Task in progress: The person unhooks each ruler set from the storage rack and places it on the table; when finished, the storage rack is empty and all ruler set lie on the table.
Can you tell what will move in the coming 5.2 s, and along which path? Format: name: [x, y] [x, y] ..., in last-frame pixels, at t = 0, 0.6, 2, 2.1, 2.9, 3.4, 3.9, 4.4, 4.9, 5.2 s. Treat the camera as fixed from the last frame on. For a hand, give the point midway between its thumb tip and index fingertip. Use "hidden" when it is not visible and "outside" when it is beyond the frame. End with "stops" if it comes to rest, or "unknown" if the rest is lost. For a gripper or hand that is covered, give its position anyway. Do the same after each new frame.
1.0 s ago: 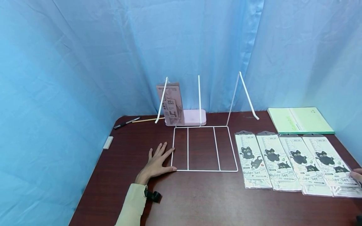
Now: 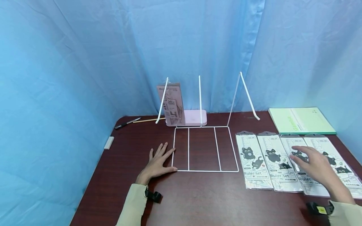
right hand: [292, 150] [261, 146] [236, 156] [236, 157] [236, 161] stops

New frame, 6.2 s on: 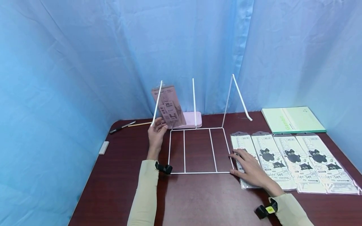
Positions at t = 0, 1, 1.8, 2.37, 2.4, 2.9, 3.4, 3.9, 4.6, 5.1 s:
pink packaged ruler set: [169, 107] [167, 111] [165, 115] [164, 120] [164, 121] [162, 126] [161, 128] [161, 131] [159, 135] [159, 138]
left hand: [168, 122] [173, 123] [170, 128] [168, 132] [168, 133] [167, 136] [166, 138] [165, 141] [164, 145] [164, 149]

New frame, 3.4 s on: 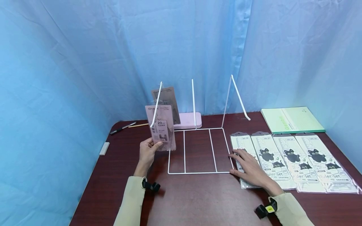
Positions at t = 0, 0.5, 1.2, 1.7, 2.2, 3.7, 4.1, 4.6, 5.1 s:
pink packaged ruler set: [161, 129] [161, 131] [159, 135] [159, 138] [157, 142] [153, 151] [149, 152] [135, 145] [137, 141]
left hand: [166, 139] [165, 141] [164, 146] [164, 149] [163, 152] [159, 163] [156, 163] [144, 155] [142, 152]

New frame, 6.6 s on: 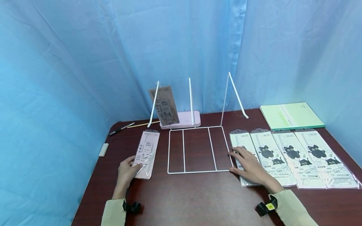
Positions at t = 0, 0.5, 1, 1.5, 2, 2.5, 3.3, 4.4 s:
left hand: [142, 160] [141, 160] [142, 161] [143, 152] [152, 135] [159, 124] [164, 114] [166, 119]

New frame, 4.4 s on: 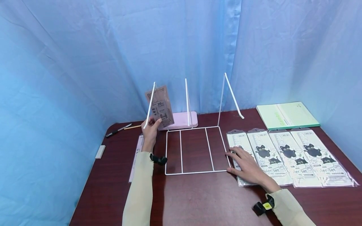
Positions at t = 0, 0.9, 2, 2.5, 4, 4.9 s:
beige packaged ruler set: [161, 108] [159, 114] [157, 121] [156, 125] [154, 136] [151, 143]
left hand: [163, 120] [160, 124] [159, 130] [157, 134] [156, 144] [153, 152]

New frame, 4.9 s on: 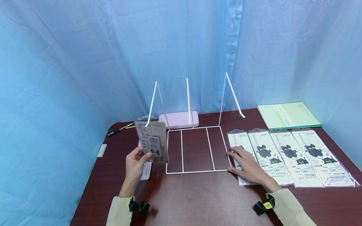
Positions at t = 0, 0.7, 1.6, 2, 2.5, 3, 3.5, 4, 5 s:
beige packaged ruler set: [153, 143] [150, 148] [146, 154] [133, 153] [113, 148] [117, 149] [122, 152] [125, 157] hidden
left hand: [155, 151] [153, 157] [149, 162] [138, 161] [118, 158] [116, 153] [120, 156] [122, 158] unknown

